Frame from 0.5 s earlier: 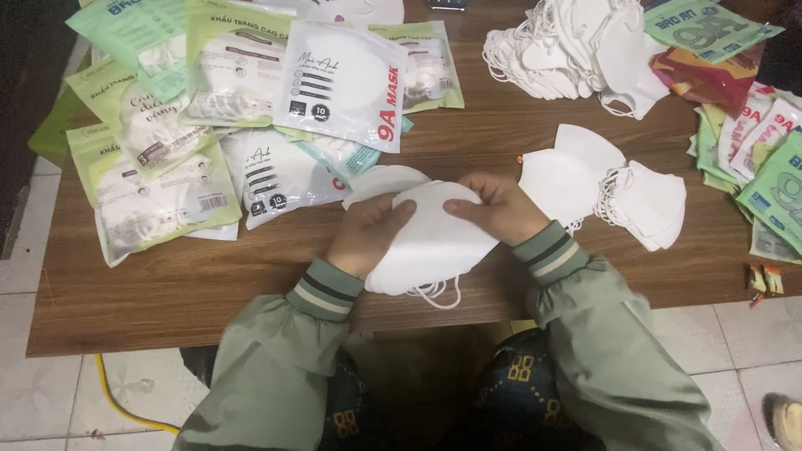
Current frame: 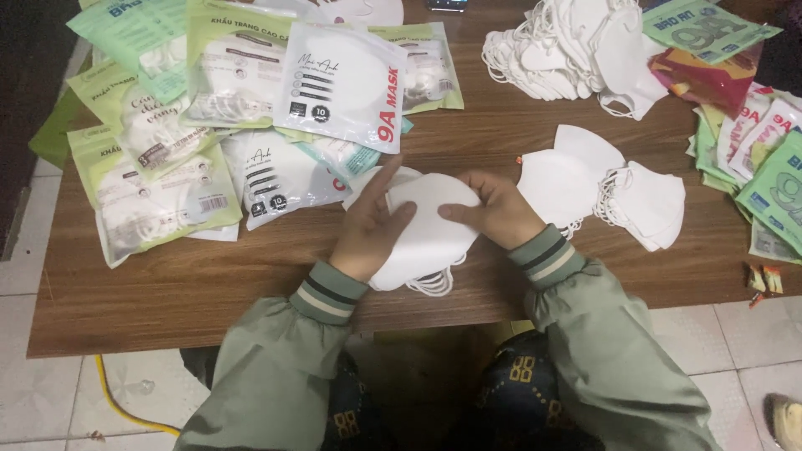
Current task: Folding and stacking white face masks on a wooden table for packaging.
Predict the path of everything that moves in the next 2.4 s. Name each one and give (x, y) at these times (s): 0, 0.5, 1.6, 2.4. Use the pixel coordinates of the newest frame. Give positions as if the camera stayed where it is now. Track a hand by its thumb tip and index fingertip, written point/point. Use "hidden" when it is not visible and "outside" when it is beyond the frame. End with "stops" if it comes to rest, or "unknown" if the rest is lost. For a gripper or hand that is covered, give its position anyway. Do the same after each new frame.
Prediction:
white folded face mask: (558, 185) (532, 196) (518, 184) (423, 232)
left hand: (412, 204)/(400, 159) (412, 211)/(424, 200) (406, 210)/(413, 198) (406, 202)/(404, 206)
right hand: (438, 211)/(441, 195) (537, 175)/(556, 153) (548, 152)/(550, 144) (541, 178)/(562, 152)

